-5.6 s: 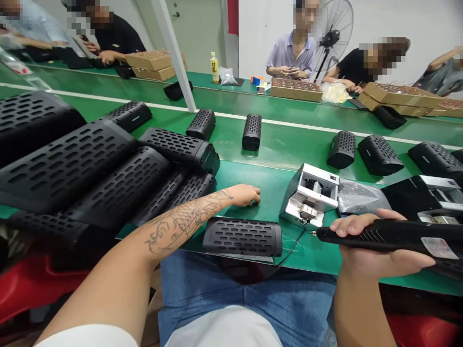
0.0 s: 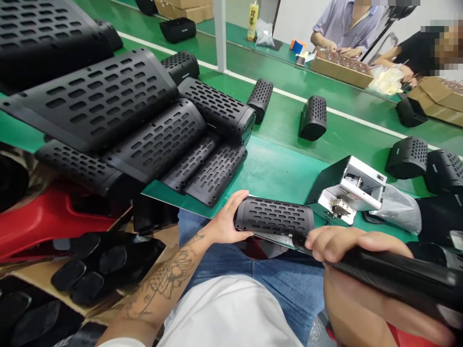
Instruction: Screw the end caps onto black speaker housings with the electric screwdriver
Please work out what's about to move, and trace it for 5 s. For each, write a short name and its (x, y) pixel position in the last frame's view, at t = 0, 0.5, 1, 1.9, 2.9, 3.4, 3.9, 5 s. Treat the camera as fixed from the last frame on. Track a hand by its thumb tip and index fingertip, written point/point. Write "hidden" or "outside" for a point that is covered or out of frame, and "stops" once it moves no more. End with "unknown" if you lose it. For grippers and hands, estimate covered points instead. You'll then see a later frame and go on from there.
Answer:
black electric screwdriver: (394, 275) (375, 262) (360, 253) hidden (285, 245) (462, 214) (434, 220) (379, 245)
black speaker housing: (273, 218) (273, 217) (273, 217) (274, 219) (272, 216) (275, 230) (271, 216) (271, 211)
left hand: (249, 232)/(248, 192) (250, 234)/(249, 193) (252, 233)/(249, 194) (252, 238)/(249, 200) (252, 234)/(249, 200) (254, 276)/(265, 261) (279, 239)/(290, 203) (280, 232)/(288, 196)

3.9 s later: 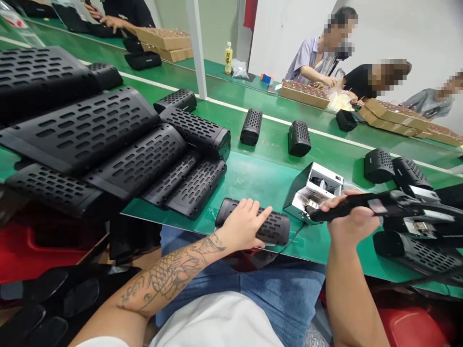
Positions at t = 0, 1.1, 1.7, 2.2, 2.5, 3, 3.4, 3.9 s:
black electric screwdriver: (365, 205) (321, 227) (359, 197) (348, 231) (292, 218) (286, 219) (285, 220) (359, 194)
left hand: (262, 245)/(269, 209) (262, 238)/(267, 202) (260, 240)/(266, 203) (241, 238)/(246, 202) stops
right hand: (371, 210)/(347, 196) (314, 252)/(294, 226) (361, 192)/(345, 191) (399, 253)/(326, 208) (278, 241)/(265, 214) (274, 246)/(262, 220) (282, 251)/(261, 222) (355, 193)/(339, 182)

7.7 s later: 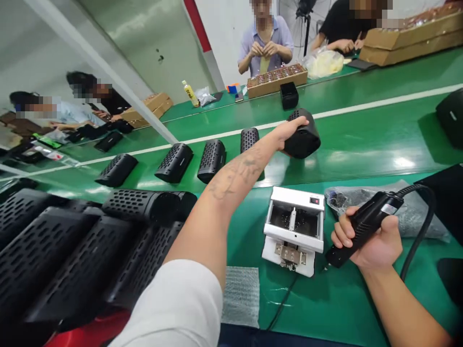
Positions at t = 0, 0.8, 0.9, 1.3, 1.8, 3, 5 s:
black electric screwdriver: (362, 228) (361, 234) (362, 235) (362, 236) (359, 231) (290, 313) hidden
black speaker housing: (302, 134) (208, 205) (211, 204) (207, 211) stops
black speaker housing: (250, 145) (250, 145) (250, 145) (262, 146) (263, 146) (238, 284) (242, 280)
left hand: (308, 120)/(301, 124) (211, 237)/(202, 202) (210, 242)/(206, 205) (261, 163)/(243, 149) (250, 146)/(243, 150) (183, 341)/(169, 294) (183, 337)/(173, 288)
right hand: (393, 217)/(349, 213) (386, 226)/(350, 217) (386, 226)/(351, 217) (389, 220)/(353, 215) (392, 215)/(351, 213) outside/(285, 274) unknown

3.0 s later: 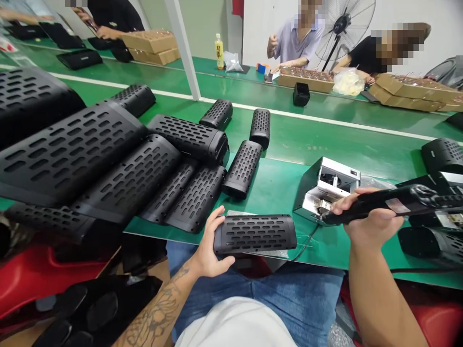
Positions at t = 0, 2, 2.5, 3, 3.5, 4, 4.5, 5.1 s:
black electric screwdriver: (380, 204) hidden (332, 270) (303, 264) (316, 260) (379, 207) (281, 295) (255, 259)
left hand: (232, 256)/(224, 218) (234, 252)/(224, 216) (236, 253)/(225, 217) (237, 253)/(226, 217) (236, 252)/(224, 216) (243, 258)/(230, 215) stops

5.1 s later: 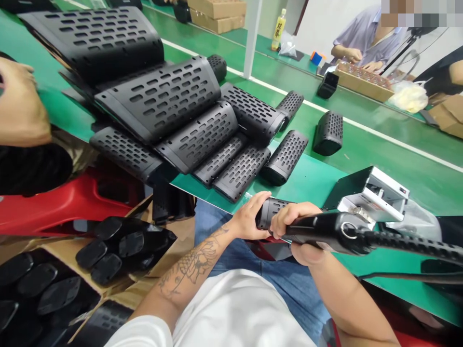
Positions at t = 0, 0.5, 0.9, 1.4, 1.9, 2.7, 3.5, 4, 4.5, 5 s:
black electric screwdriver: (322, 229) (395, 218) (442, 211) outside (438, 253) (420, 232) (407, 238) (446, 220) (445, 258) (375, 232)
black speaker housing: (284, 216) (288, 220) (289, 235) (284, 209) (284, 210) (285, 211) (284, 210) (289, 211) (291, 213) (294, 213)
left hand: (270, 233)/(270, 193) (271, 239)/(262, 202) (279, 280)/(298, 282) (297, 230)/(308, 199) (298, 231)/(309, 201) (299, 231)/(310, 201) (298, 231)/(310, 201) (307, 235)/(312, 203) (282, 229)/(294, 196) (284, 229)/(294, 197)

